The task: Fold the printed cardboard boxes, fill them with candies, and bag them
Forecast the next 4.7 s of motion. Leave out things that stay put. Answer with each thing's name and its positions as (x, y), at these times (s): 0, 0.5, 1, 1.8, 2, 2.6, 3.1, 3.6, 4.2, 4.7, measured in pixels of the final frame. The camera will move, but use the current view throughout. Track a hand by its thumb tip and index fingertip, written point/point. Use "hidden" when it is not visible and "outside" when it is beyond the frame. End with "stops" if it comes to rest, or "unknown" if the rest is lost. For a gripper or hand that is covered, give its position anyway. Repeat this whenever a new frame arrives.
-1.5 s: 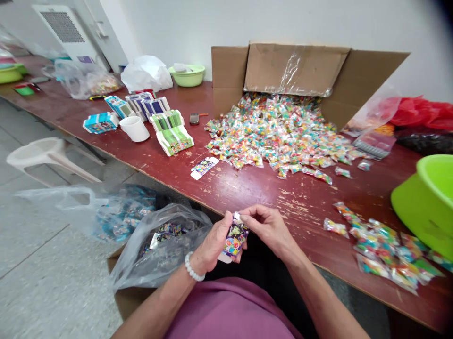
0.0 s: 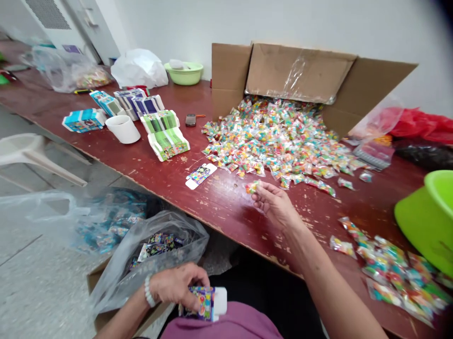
small purple printed box: (202, 303) (225, 261) (220, 263) (219, 270) (221, 267) (217, 268) hidden hidden hidden hidden
small purple printed box: (201, 175) (201, 175) (201, 175) (201, 175) (201, 175) (201, 175) (201, 175) (204, 174) (235, 237) (240, 243)
wrapped colorful candy: (252, 187) (241, 239) hidden hidden hidden hidden hidden hidden hidden hidden
left hand: (203, 316)/(207, 298) (235, 269)/(238, 251) (216, 234)/(233, 242) (222, 240)/(232, 241) (218, 233)/(238, 234) (221, 239)/(233, 235) (166, 210)/(168, 208) (206, 183)/(196, 175) (241, 241)/(238, 234) (258, 286)/(257, 264)
right hand: (257, 183)/(252, 189) (244, 237)/(246, 237) (238, 252)/(230, 245) (231, 254)/(227, 256) (226, 253)/(232, 255) (222, 265)/(221, 254) (248, 229)/(248, 220) (250, 227)/(247, 223) (249, 225)/(245, 215) (228, 259)/(232, 229)

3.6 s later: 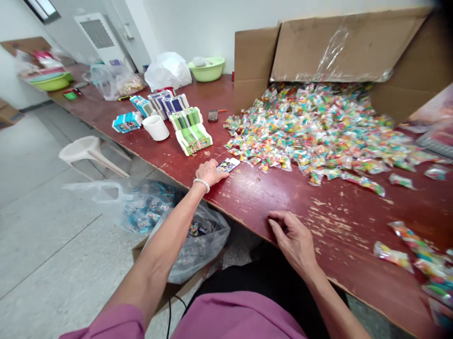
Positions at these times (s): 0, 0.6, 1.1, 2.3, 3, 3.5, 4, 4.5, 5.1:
small purple printed box: (226, 167) (258, 228) (264, 234) (263, 251) (252, 258) (250, 253) (249, 237) (241, 279) (248, 252)
wrapped colorful candy: (316, 178) (316, 178) (316, 178) (316, 178) (316, 178) (316, 178) (316, 178) (319, 181) (264, 238)
left hand: (229, 175)/(219, 167) (264, 231)/(261, 225) (282, 277)/(281, 256) (264, 234)/(262, 228) (245, 215)/(261, 214) (252, 214)/(264, 210) (246, 210)/(253, 206) (240, 281)/(239, 264) (258, 262)/(260, 246)
right hand: (273, 220)/(270, 217) (274, 216)/(268, 208) (250, 247)/(255, 219) (268, 224)/(266, 232) (260, 234)/(260, 237) (265, 234)/(262, 242) (264, 205)/(260, 201) (315, 177)/(310, 178) (268, 233)/(267, 229)

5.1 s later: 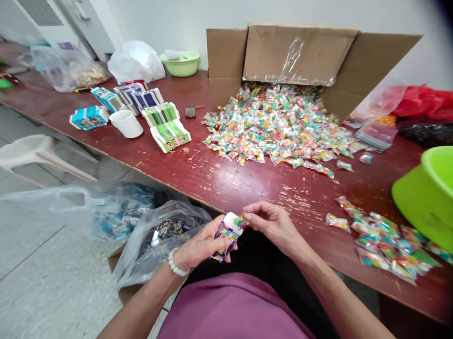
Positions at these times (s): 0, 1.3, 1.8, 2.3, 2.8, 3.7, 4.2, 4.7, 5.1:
small purple printed box: (227, 235) (223, 240) (213, 240) (194, 237) (181, 231) (179, 237) hidden hidden hidden
clear plastic bag of purple boxes: (161, 239) (161, 239) (161, 239) (161, 239) (161, 239) (161, 239) (167, 242) (170, 247) (165, 246)
left hand: (236, 242)/(238, 229) (219, 211)/(238, 216) (215, 218)/(226, 209) (187, 206)/(210, 209) (181, 211)/(192, 204) (175, 217)/(181, 218) (174, 267)/(171, 255) (144, 260)/(126, 254) (122, 259)/(94, 263)
right hand: (243, 215)/(243, 214) (226, 223)/(232, 227) (217, 235)/(217, 228) (193, 232)/(191, 222) (183, 226)/(182, 212) (181, 251)/(177, 220) (200, 223)/(208, 209) (196, 218)/(198, 222) (191, 224)/(196, 231)

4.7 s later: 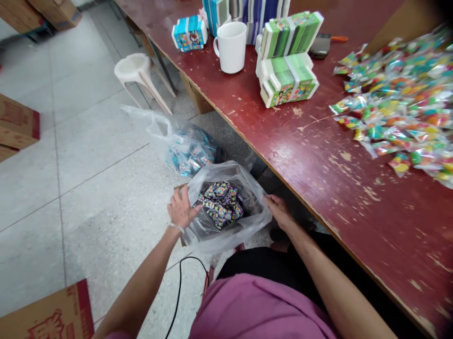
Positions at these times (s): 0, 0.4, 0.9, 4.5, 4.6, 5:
clear plastic bag of purple boxes: (223, 206) (220, 205) (219, 223) hidden hidden hidden
stack of flat purple boxes: (268, 12) (268, 12) (268, 12) (278, 31) (279, 31) (295, 15)
left hand: (202, 207)/(189, 193) (185, 195)/(167, 186) (172, 185)/(171, 184) outside outside outside
right hand: (262, 197)/(261, 201) (272, 211)/(269, 218) (269, 239)/(273, 243) unknown

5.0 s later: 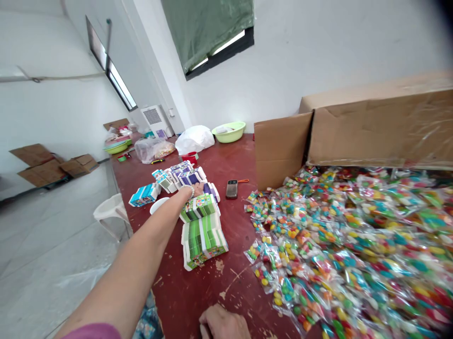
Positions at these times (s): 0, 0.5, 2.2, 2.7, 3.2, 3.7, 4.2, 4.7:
stack of flat purple boxes: (207, 190) (210, 169) hidden outside outside outside outside outside
left hand: (217, 173)/(215, 167) (214, 172)/(208, 156) unknown

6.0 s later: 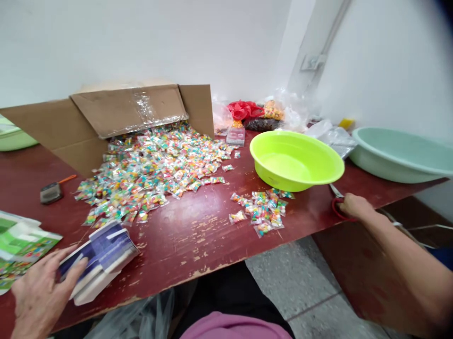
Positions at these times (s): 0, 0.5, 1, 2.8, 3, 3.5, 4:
stack of flat purple boxes: hidden (100, 261) (102, 263) (101, 267) (103, 267) (92, 272) (93, 274)
smaller stack of flat purple boxes: hidden hidden hidden (133, 258) (132, 258) (139, 257) (145, 254)
right hand: (334, 194)/(341, 204) (261, 222)/(258, 213) (212, 209)/(212, 194) (131, 229)/(125, 229) (135, 229)/(129, 229) (144, 227)/(141, 226) (151, 226)/(148, 224)

